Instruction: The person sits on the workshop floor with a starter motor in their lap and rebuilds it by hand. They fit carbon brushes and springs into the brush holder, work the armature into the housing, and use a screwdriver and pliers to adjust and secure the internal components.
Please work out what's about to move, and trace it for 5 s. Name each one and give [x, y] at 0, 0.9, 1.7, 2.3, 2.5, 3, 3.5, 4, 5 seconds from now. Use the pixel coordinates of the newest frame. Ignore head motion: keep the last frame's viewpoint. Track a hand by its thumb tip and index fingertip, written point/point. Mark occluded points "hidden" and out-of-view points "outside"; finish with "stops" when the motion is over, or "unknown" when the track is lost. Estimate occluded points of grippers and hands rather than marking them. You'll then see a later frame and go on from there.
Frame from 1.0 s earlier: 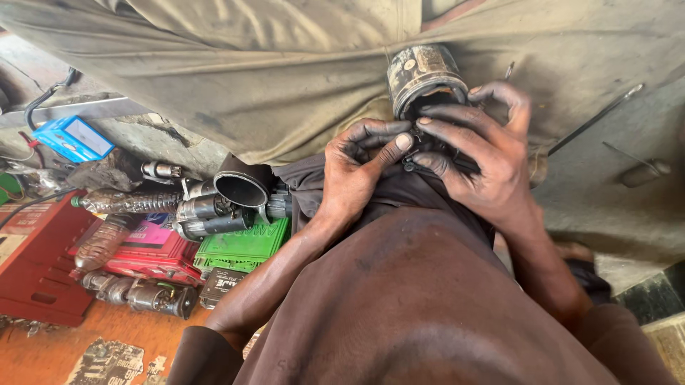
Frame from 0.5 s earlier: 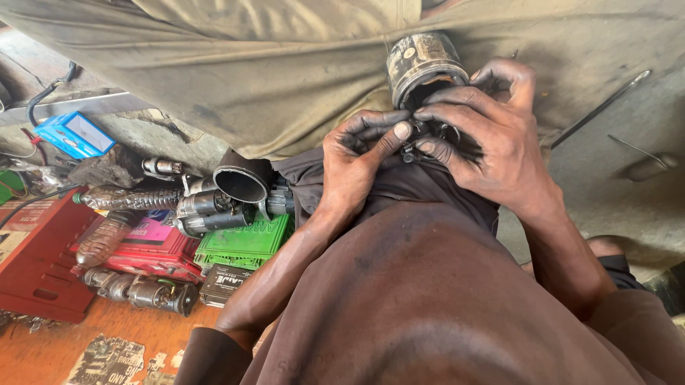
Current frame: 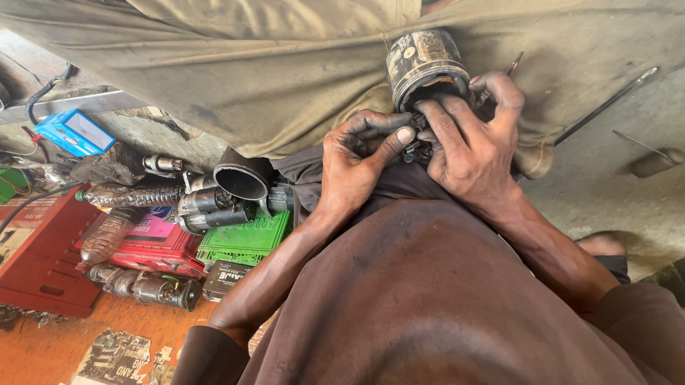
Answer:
starter motor housing with brush holder: [427, 96] [420, 98] [418, 99] [411, 100] [425, 105] [433, 102] [432, 96] [437, 102] [446, 92]
thin metal pick tool: [641, 144] [641, 144] [641, 144] [641, 144] [651, 137] [610, 176] stops
left hand: [406, 137]/[404, 126] [398, 125]/[407, 105] [394, 141]/[404, 123] [375, 130]/[383, 114] [391, 131]/[404, 112] [399, 132]/[396, 102] [407, 135]/[404, 106] [404, 135]/[417, 115] [415, 109]/[428, 93]
right hand: [439, 127]/[427, 102] [420, 145]/[426, 106] [417, 157]/[434, 125] [624, 148]/[661, 149] [621, 144]/[666, 146] [445, 162]/[488, 127] [430, 135]/[435, 112] [579, 132]/[615, 123] [630, 144]/[670, 146]

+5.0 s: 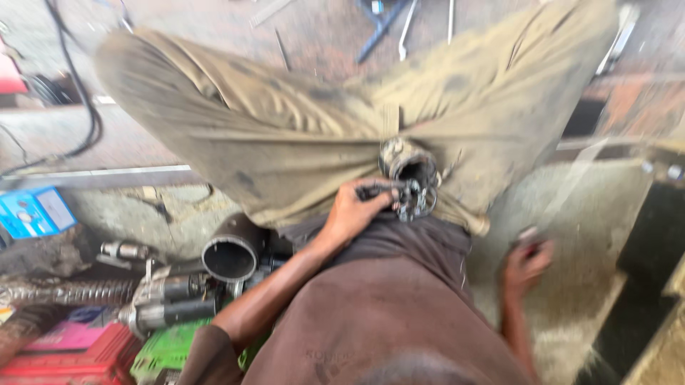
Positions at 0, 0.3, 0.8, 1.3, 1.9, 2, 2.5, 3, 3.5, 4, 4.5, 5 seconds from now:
red-handled pliers: hidden outside [507, 40] [578, 172] [461, 217] [458, 214] [456, 210] [452, 205] [445, 192] [462, 193] [454, 191] [444, 191]
left hand: [392, 195]/[399, 186] [388, 197]/[395, 188] [393, 201]/[401, 192] [392, 197]/[401, 189] [396, 191]/[403, 183] [396, 192]/[404, 183] [405, 200]/[406, 186] [407, 213]/[407, 195] [406, 216]/[400, 196] [402, 212]/[397, 200] [402, 211]/[398, 198] [402, 210]/[392, 189]
right hand: [524, 237]/[546, 239] [519, 203]/[558, 193] unknown

